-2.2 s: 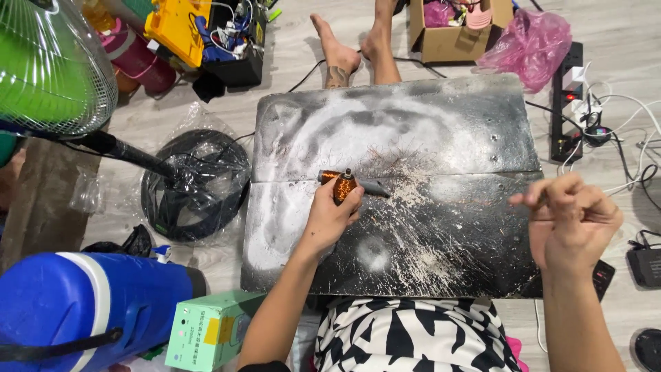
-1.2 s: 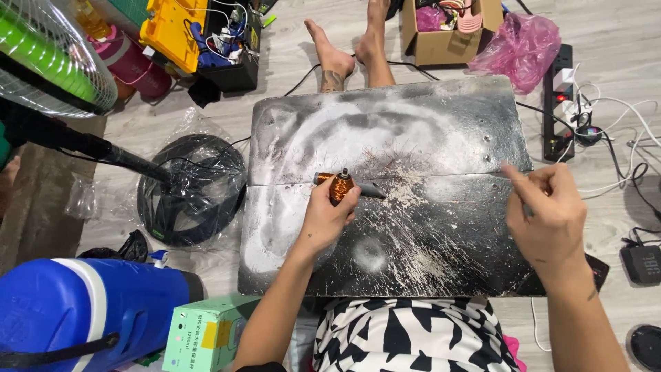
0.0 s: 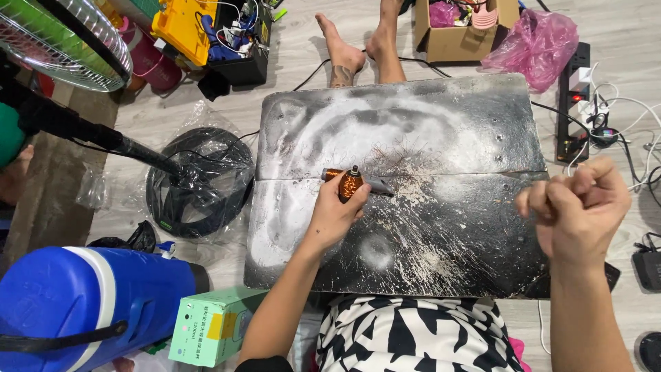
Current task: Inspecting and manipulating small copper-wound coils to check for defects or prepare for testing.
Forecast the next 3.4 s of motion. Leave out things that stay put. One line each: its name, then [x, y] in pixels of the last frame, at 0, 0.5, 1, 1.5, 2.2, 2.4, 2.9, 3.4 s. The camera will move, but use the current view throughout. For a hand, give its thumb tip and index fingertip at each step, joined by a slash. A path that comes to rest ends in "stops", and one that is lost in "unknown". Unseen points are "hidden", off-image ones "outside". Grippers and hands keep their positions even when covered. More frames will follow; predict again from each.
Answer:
copper-wound coil on grey tube with metal tip: [349, 186] [342, 185] [343, 185] [341, 184] [344, 184] [344, 184] [342, 187] [333, 184]
left hand: [371, 187]/[367, 194] [363, 185]/[362, 187] [365, 184]/[361, 190] [361, 184]/[359, 188] [364, 184]/[364, 189] [364, 184]/[362, 190] [362, 187]/[362, 191] [354, 182]/[352, 188]
right hand: [553, 183]/[583, 189] [598, 203]/[563, 214] [583, 194]/[594, 188] [529, 217]/[529, 203] [503, 209]/[507, 155] [534, 217]/[528, 175] [604, 216]/[587, 236] [519, 262]/[540, 270]

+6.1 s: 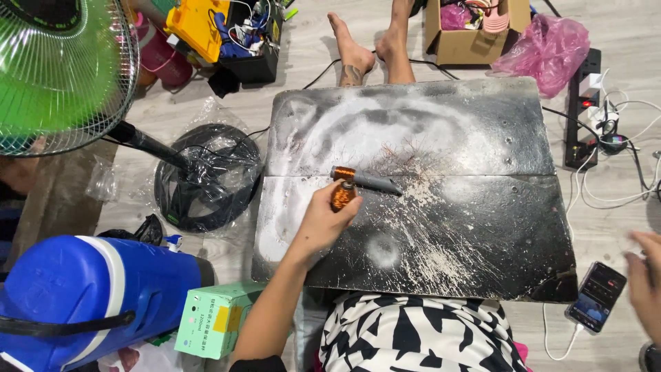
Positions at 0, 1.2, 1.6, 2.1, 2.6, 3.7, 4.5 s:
copper-wound coil on grey tube with metal tip: [342, 196] [380, 159] [381, 163] [382, 166] stops
left hand: [363, 200]/[357, 203] [402, 163]/[399, 165] [403, 169]/[400, 166] [403, 173]/[403, 169] [405, 174]/[399, 170] stops
right hand: [633, 256]/[636, 231] [414, 164]/[419, 164] [417, 169]/[418, 172] [416, 174]/[419, 179] [415, 176]/[416, 179] [415, 179]/[412, 176] [412, 181]/[410, 177]

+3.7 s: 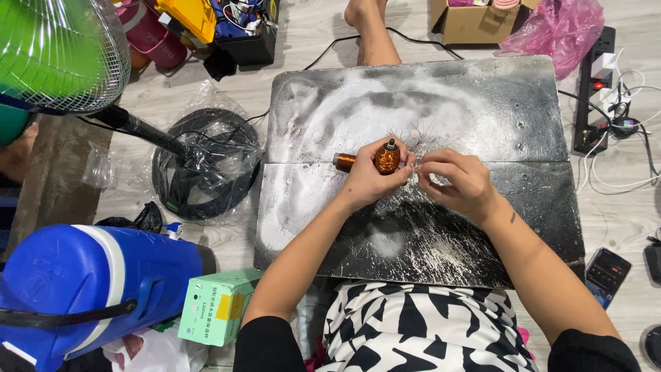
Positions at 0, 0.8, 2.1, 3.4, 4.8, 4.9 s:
right hand: [421, 170]/[419, 168] [419, 172]/[417, 168] [416, 166]/[428, 175] [422, 166]/[438, 179] [423, 170]/[425, 166] [425, 167]/[421, 165]

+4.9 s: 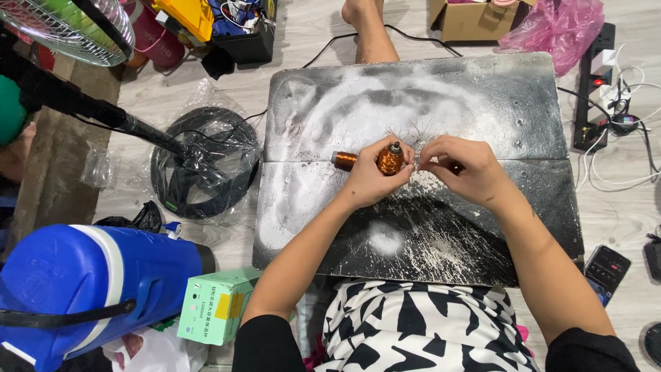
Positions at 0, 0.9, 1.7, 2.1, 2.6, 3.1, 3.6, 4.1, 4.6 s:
copper-wound coil on grey tube with metal tip: [389, 161] [383, 151] [395, 163] [392, 160] [391, 163] [373, 152] [388, 166] stops
left hand: [411, 167]/[409, 161] [401, 149]/[401, 149] [413, 171]/[412, 170] [410, 168]/[408, 169] [408, 173]/[407, 173] [393, 161]/[391, 162] [406, 176]/[408, 171] [408, 175]/[409, 173] [405, 174]/[404, 176]
right hand: [425, 164]/[421, 162] [435, 159]/[437, 150] [424, 180]/[415, 152] [423, 183]/[417, 150] [423, 190]/[416, 164] [437, 176]/[432, 151] [416, 179]/[412, 157] [424, 185]/[415, 158] [429, 190]/[412, 157]

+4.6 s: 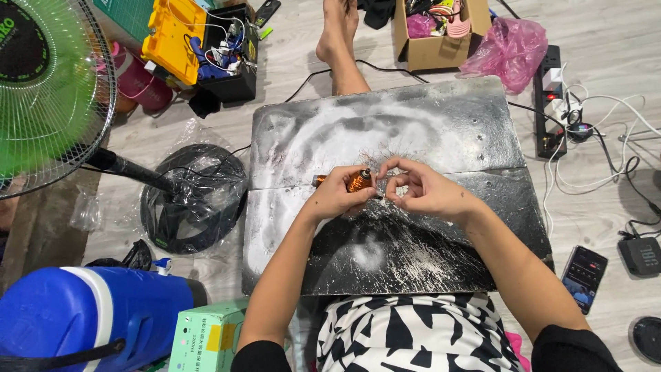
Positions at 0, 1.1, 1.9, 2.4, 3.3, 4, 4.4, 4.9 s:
right hand: [396, 203]/[378, 174] [390, 203]/[371, 163] [387, 200]/[369, 168] [394, 208]/[375, 148] [387, 192]/[380, 139] [388, 202]/[374, 154] [398, 204]/[379, 150] [408, 185]/[395, 154]

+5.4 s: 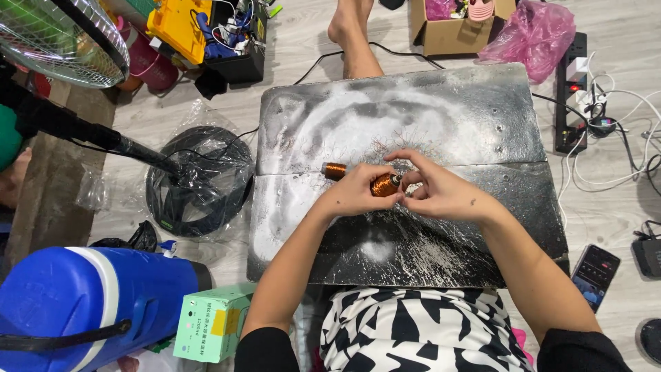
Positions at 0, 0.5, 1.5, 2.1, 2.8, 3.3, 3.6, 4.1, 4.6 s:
copper-wound coil on grey tube with metal tip: [383, 185] [373, 177] [368, 174] [367, 176] [362, 170] [372, 182] [380, 196] [393, 204] [390, 196]
left hand: [396, 195]/[395, 191] [385, 189]/[387, 184] [379, 188]/[383, 180] [379, 189]/[382, 184] [377, 187]/[380, 180] [376, 201]/[380, 181] [380, 212]/[388, 193] [393, 217]/[394, 211] [393, 214]/[388, 208]
right hand: [405, 202]/[387, 158] [404, 204]/[383, 153] [410, 199]/[386, 156] [391, 192]/[379, 147] [400, 184]/[387, 154] [414, 177]/[409, 172] [414, 177]/[409, 172] [404, 191]/[400, 185] [414, 206]/[411, 206]

